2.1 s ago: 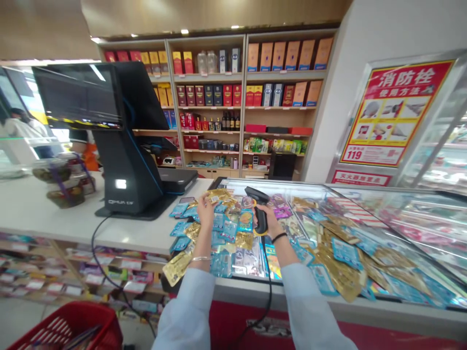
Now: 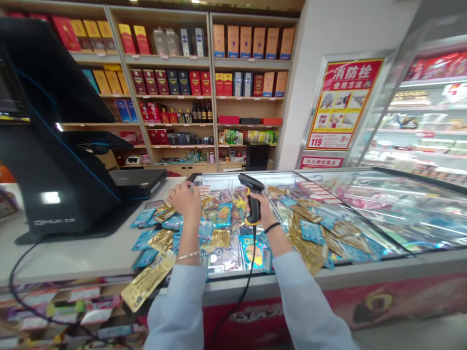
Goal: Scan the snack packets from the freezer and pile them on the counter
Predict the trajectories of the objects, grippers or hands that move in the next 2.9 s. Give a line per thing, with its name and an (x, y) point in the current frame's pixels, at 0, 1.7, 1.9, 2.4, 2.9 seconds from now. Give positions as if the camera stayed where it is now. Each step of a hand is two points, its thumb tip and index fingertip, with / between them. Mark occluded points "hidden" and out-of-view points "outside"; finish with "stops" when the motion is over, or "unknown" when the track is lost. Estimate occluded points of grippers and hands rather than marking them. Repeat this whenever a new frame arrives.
black and yellow barcode scanner: (253, 195) (334, 208) (334, 208) (301, 188) (285, 193)
gold snack packet: hidden (292, 203) (283, 201) (250, 175) (246, 176)
left hand: (192, 187)/(191, 186) (295, 208)/(287, 204) (285, 204)/(279, 202) (249, 177)/(244, 177) (244, 177)/(238, 177)
right hand: (250, 194)/(247, 194) (331, 204)/(328, 206) (332, 204)/(330, 206) (296, 186)/(294, 188) (281, 193)/(282, 197)

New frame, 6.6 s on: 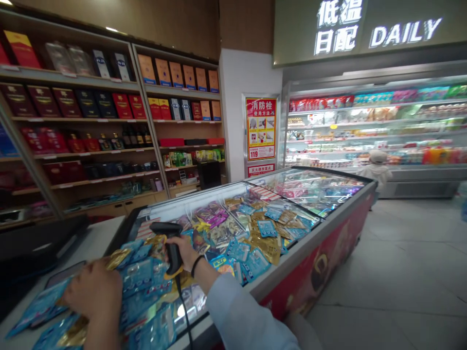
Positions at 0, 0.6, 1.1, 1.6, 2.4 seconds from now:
black and yellow barcode scanner: (171, 245) (257, 200) (277, 209) stops
gold snack packet: (115, 260) (89, 290) (89, 290) hidden hidden
blue snack packet: (266, 228) (266, 228) (266, 228) (264, 230) (237, 208)
left hand: (109, 266)/(112, 259) (223, 213)/(227, 210) (249, 226)/(248, 225) (267, 234)/(258, 232) (239, 214)/(238, 212)
right hand: (167, 241)/(166, 244) (254, 198)/(252, 199) (274, 203)/(271, 206) (273, 205)/(270, 203) (274, 208)/(271, 207)

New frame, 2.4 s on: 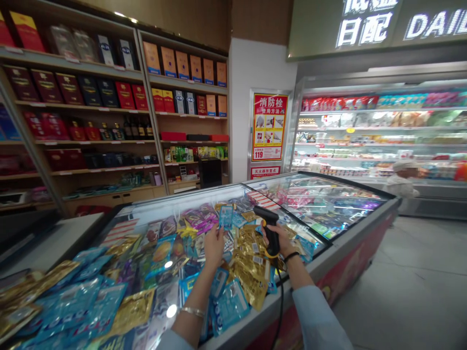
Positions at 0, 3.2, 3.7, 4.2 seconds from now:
black and yellow barcode scanner: (270, 227) (92, 301) (105, 279) (115, 261)
left hand: (222, 227)/(223, 223) outside/(7, 333) (52, 302)/(56, 287) (32, 305)/(35, 298)
right hand: (267, 226)/(263, 224) (87, 288)/(69, 306) unknown

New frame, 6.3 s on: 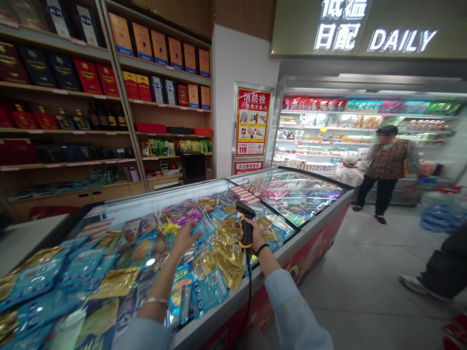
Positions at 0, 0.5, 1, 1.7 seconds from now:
blue snack packet: (202, 229) (204, 209) stops
left hand: (203, 230)/(197, 227) (202, 216)/(198, 204) stops
right hand: (243, 215)/(240, 212) (243, 220)/(240, 222) stops

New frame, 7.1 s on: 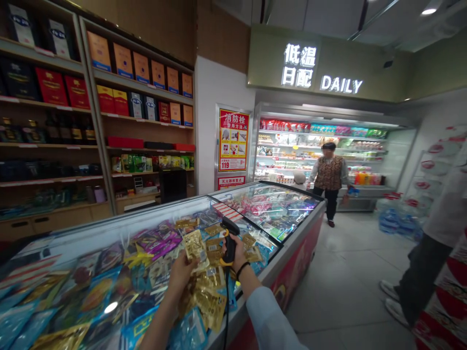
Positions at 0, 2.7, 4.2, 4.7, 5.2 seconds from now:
black and yellow barcode scanner: (230, 238) (81, 311) outside outside (149, 258)
gold snack packet: (195, 249) outside hidden hidden hidden
left hand: (199, 257)/(194, 253) (19, 295)/(11, 295) unknown
right hand: (230, 233)/(225, 235) (64, 313)/(70, 313) outside outside (149, 248)/(139, 256)

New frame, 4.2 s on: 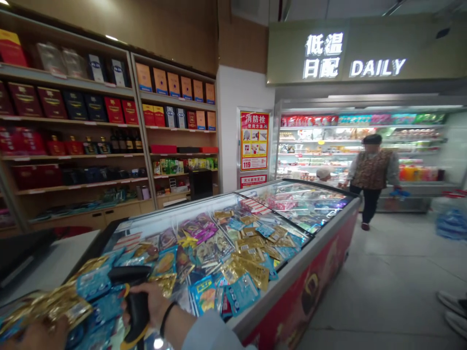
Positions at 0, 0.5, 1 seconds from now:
black and yellow barcode scanner: (136, 297) (140, 293) (215, 230)
right hand: (133, 288)/(125, 298) (136, 282)/(129, 293) (213, 223)/(208, 228)

